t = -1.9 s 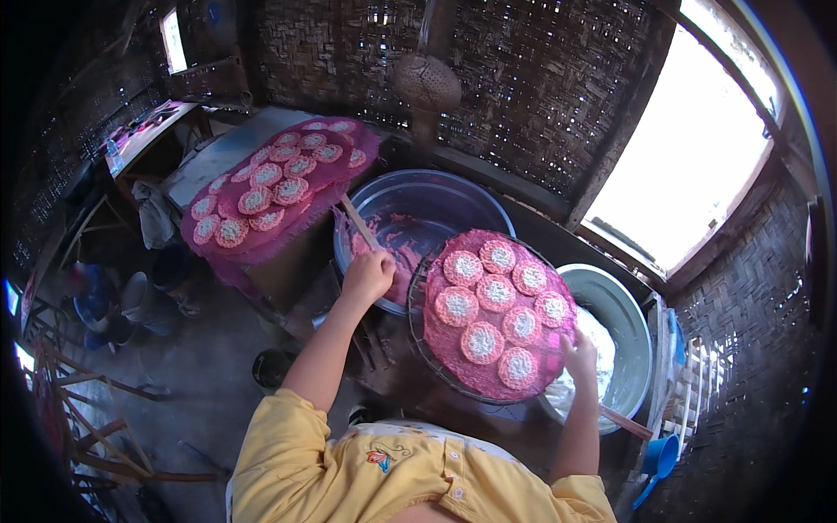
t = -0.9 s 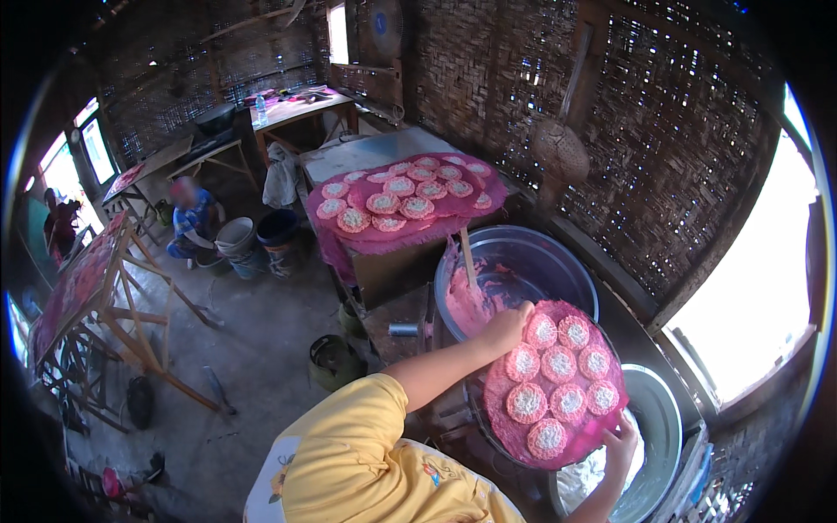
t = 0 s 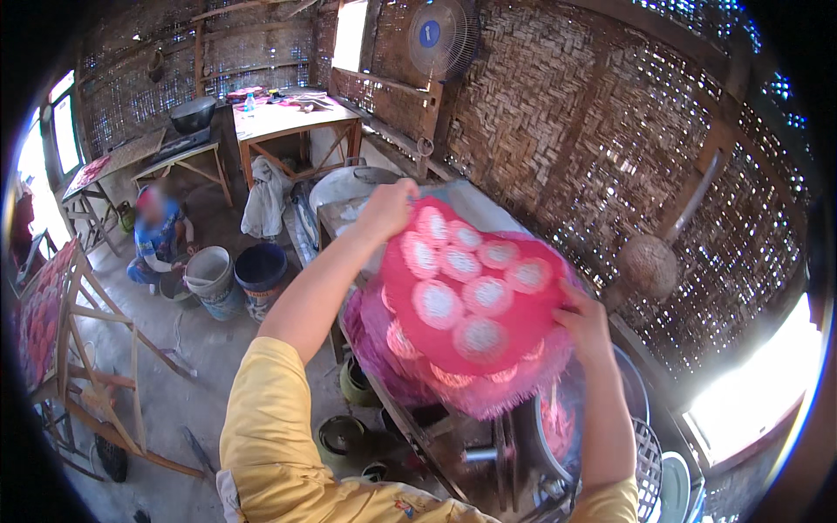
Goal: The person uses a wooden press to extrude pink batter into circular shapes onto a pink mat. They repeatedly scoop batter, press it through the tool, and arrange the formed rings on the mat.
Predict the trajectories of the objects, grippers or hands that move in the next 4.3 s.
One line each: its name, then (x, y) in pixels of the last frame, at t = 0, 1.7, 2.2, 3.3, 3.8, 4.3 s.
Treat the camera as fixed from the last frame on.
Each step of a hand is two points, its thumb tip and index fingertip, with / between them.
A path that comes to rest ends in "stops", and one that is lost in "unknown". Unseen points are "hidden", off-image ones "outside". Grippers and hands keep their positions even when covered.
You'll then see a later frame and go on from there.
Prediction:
pink mat with nine pink-and-white crackers: (473, 290) (398, 240) stops
round pink mat: hidden (344, 328) (381, 415) (609, 469) (619, 487) (619, 487)
left hand: (410, 207)/(413, 195) (300, 309)/(298, 307) (439, 415)/(425, 394) (353, 471)/(343, 440) (407, 485)/(406, 457) (461, 484)/(466, 466)
right hand: (555, 318)/(561, 284) outside/(591, 516) outside/(536, 489) (637, 503)/(647, 497) outside outside

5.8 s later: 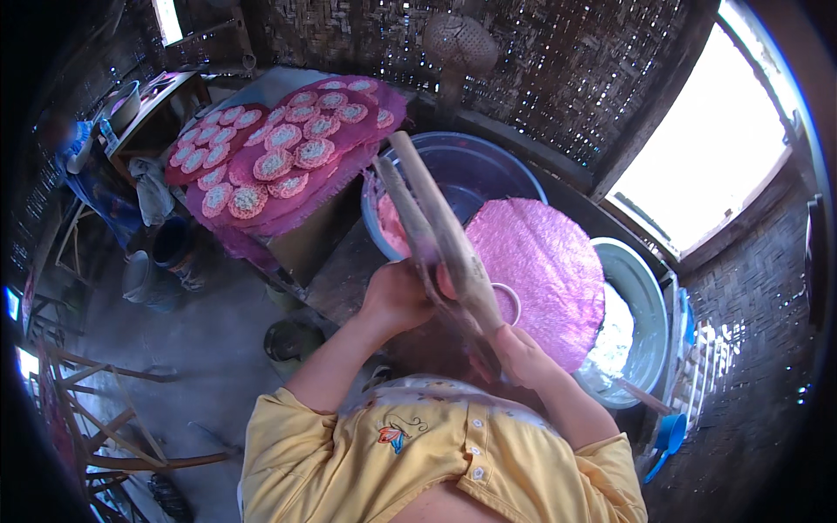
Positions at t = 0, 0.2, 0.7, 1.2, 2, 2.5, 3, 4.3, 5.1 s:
wooden press handle with metal barrel: (433, 275) (487, 291) (533, 301) (514, 287) (535, 284) (554, 277) (464, 278) (468, 255) (376, 236)
wooden press handle with plunger: (460, 259) (520, 268) (551, 283) (529, 272) (555, 275) (579, 273) (489, 274) (494, 251) (627, 265)
white ring mold: (500, 306) (500, 306) (500, 306) (500, 306) (499, 307) (504, 310) (516, 290) stops
left hand: (445, 299)/(441, 269) (424, 164)/(479, 159) (450, 173)/(495, 176) (433, 154)/(481, 162) (514, 253)/(505, 272) (525, 303)/(512, 287) (458, 242)/(491, 251) (498, 284)/(504, 257) (386, 264)/(386, 234)
right hand: (500, 326)/(471, 337) (563, 320)/(526, 357) (591, 320)/(581, 354) (562, 317)/(554, 325) (580, 329)/(571, 351) (593, 328)/(578, 345) (534, 350)/(514, 348) (603, 333)/(629, 289) (669, 191)/(694, 163)

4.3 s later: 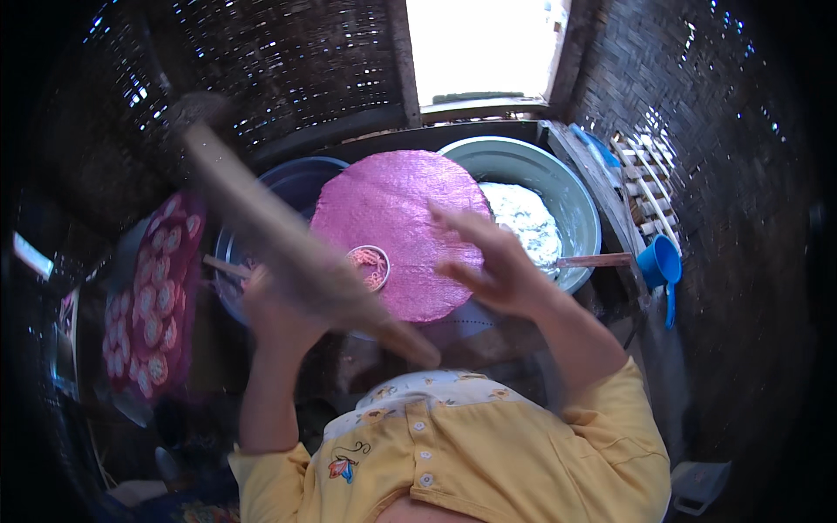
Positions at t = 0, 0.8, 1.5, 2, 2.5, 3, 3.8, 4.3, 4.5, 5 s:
wooden press handle with metal barrel: (303, 285) (201, 348) (127, 412) (132, 406) (138, 393) (136, 390) (148, 394) (211, 361) (239, 359) (216, 373)
wooden press handle with plunger: (314, 268) (353, 216) (173, 347) (198, 389) (204, 376) (205, 373) (190, 370) (235, 415) (262, 413) (267, 384)
wooden spatula with pink batter: (230, 268) (240, 268) (248, 267) (283, 284) (278, 311) (274, 305) (228, 253) (241, 303) (215, 312) (180, 332)
left hand: (329, 296)/(313, 273) (220, 362)/(210, 339) (129, 425)/(123, 395) (136, 429)/(130, 397) (146, 413)/(141, 386) (144, 408)/(143, 383) (166, 377)/(159, 367) (230, 375)/(203, 341) (256, 371)/(234, 338) (236, 372)/(222, 352)
right hand: (434, 274)/(436, 204) (303, 113)/(335, 40) (247, 256)/(258, 267) (290, 284)/(292, 280) (272, 306)/(281, 319) (270, 303)/(272, 306) (244, 258)/(246, 250) (282, 289)/(244, 276) (247, 301)/(217, 286) (200, 300)/(182, 293)

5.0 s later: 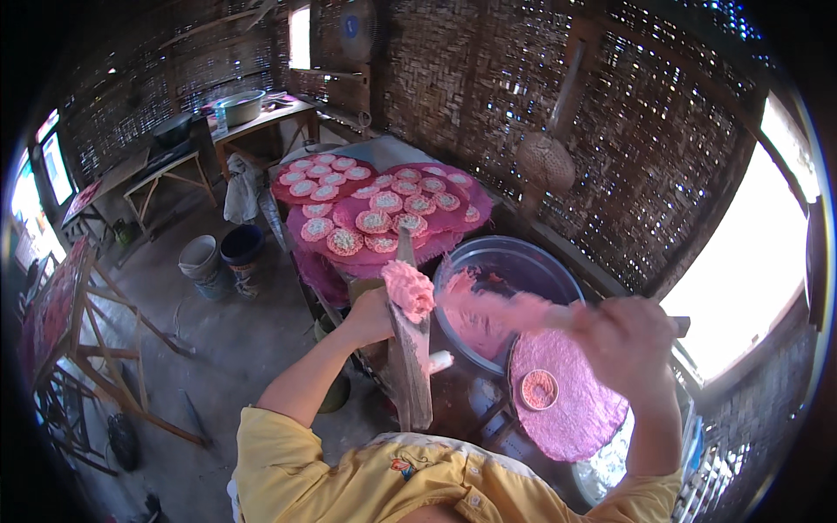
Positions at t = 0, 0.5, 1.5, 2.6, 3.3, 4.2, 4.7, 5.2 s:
wooden press handle with metal barrel: (409, 314) (446, 330) (445, 310) (319, 264) (485, 350) (577, 385) (583, 375) (577, 366)
wooden press handle with plunger: (432, 363) (413, 381) (479, 343) (421, 348) (579, 372) (641, 412) (623, 369) (606, 358)
wooden spatula with pink batter: (556, 318) (514, 324) (514, 323) (475, 321) (450, 292) stops
left hand: (426, 333)/(429, 310) (447, 345)/(445, 313) (450, 314)/(443, 291) (344, 292)/(354, 273) (489, 374)/(501, 349) (586, 346)/(642, 288) (591, 266)/(610, 269) (567, 270)/(582, 277)
right hand: (572, 318)/(580, 306) (519, 335)/(511, 329) (520, 333)/(530, 322) (487, 319)/(476, 321) (534, 407)/(605, 332) (619, 481)/(569, 436) (632, 421)/(600, 409) (617, 410)/(599, 414)

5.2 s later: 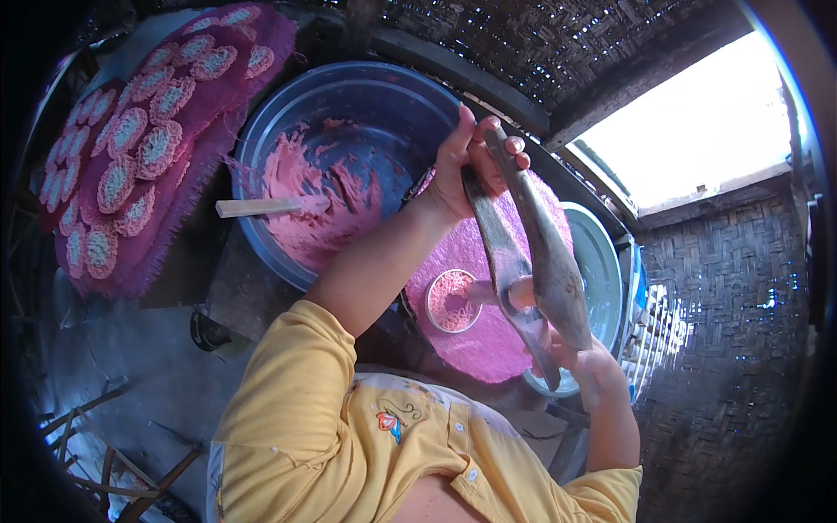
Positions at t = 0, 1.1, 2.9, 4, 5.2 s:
wooden press handle with metal barrel: (510, 290) (317, 244) (509, 244) (489, 241) (369, 292)
wooden press handle with plunger: (556, 275) (249, 227) (566, 222) (518, 223) (316, 193)
white ring mold: (454, 301) (450, 298) (448, 237) (448, 237) (461, 204)
left hand: (456, 107)/(489, 123) (338, 250)/(327, 207) (460, 47)/(515, 55) (396, 75)/(435, 100) (341, 171)/(359, 152)
right hand: (581, 357)/(550, 334) (480, 295)/(488, 297) (603, 272)/(522, 291) (552, 271)/(532, 288) (493, 205)/(494, 206)

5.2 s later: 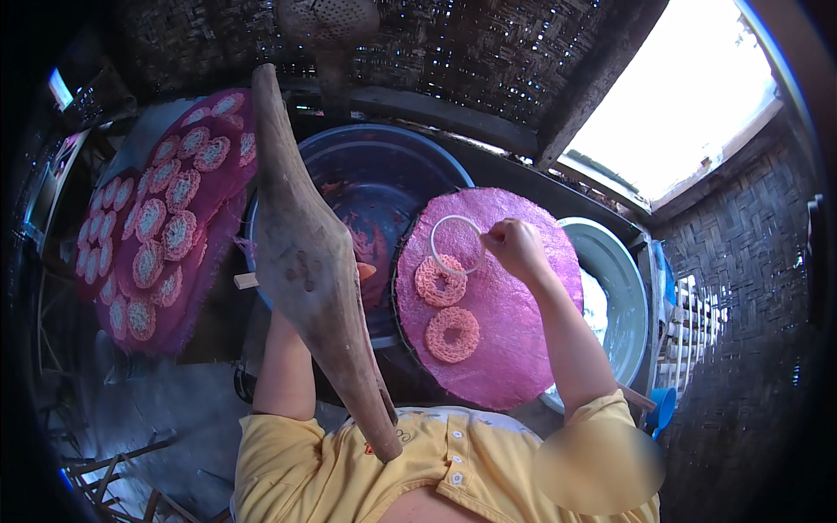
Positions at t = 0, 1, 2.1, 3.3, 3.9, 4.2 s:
wooden press handle with metal barrel: (366, 340) (458, 227) (480, 203) (317, 325) (220, 436) (243, 482)
wooden press handle with plunger: (309, 261) (496, 209) (495, 186) (277, 304) (183, 438) (204, 501)
white ring mold: (458, 245) (455, 232) (455, 232) (449, 227) (443, 349) (464, 367)
left hand: (329, 238)/(335, 223) (374, 115)/(431, 99) (373, 103)/(419, 94) (303, 296)/(295, 269) (216, 420)/(214, 403) (240, 480)/(231, 447)
right hand: (487, 240)/(490, 240) (539, 246)/(494, 274) (538, 213)/(539, 239) (480, 224)/(486, 228) (489, 345)/(491, 343) (506, 365)/(508, 365)

